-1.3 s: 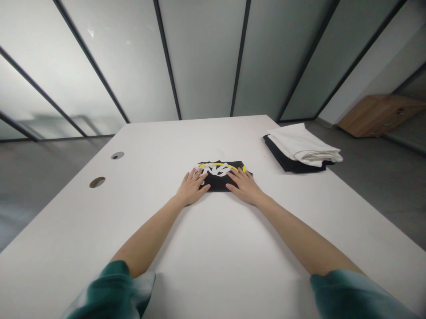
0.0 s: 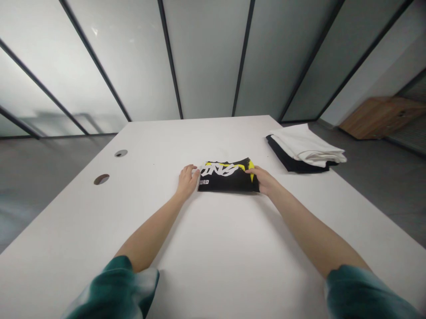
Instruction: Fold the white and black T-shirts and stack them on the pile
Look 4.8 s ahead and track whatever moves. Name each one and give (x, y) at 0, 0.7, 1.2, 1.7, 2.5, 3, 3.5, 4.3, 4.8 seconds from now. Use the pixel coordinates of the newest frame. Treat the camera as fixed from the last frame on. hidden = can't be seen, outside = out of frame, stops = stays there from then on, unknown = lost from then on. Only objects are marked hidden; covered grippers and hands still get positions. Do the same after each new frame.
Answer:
black T-shirt with white and yellow print: (228, 176) (270, 156) (305, 140) (309, 141) stops

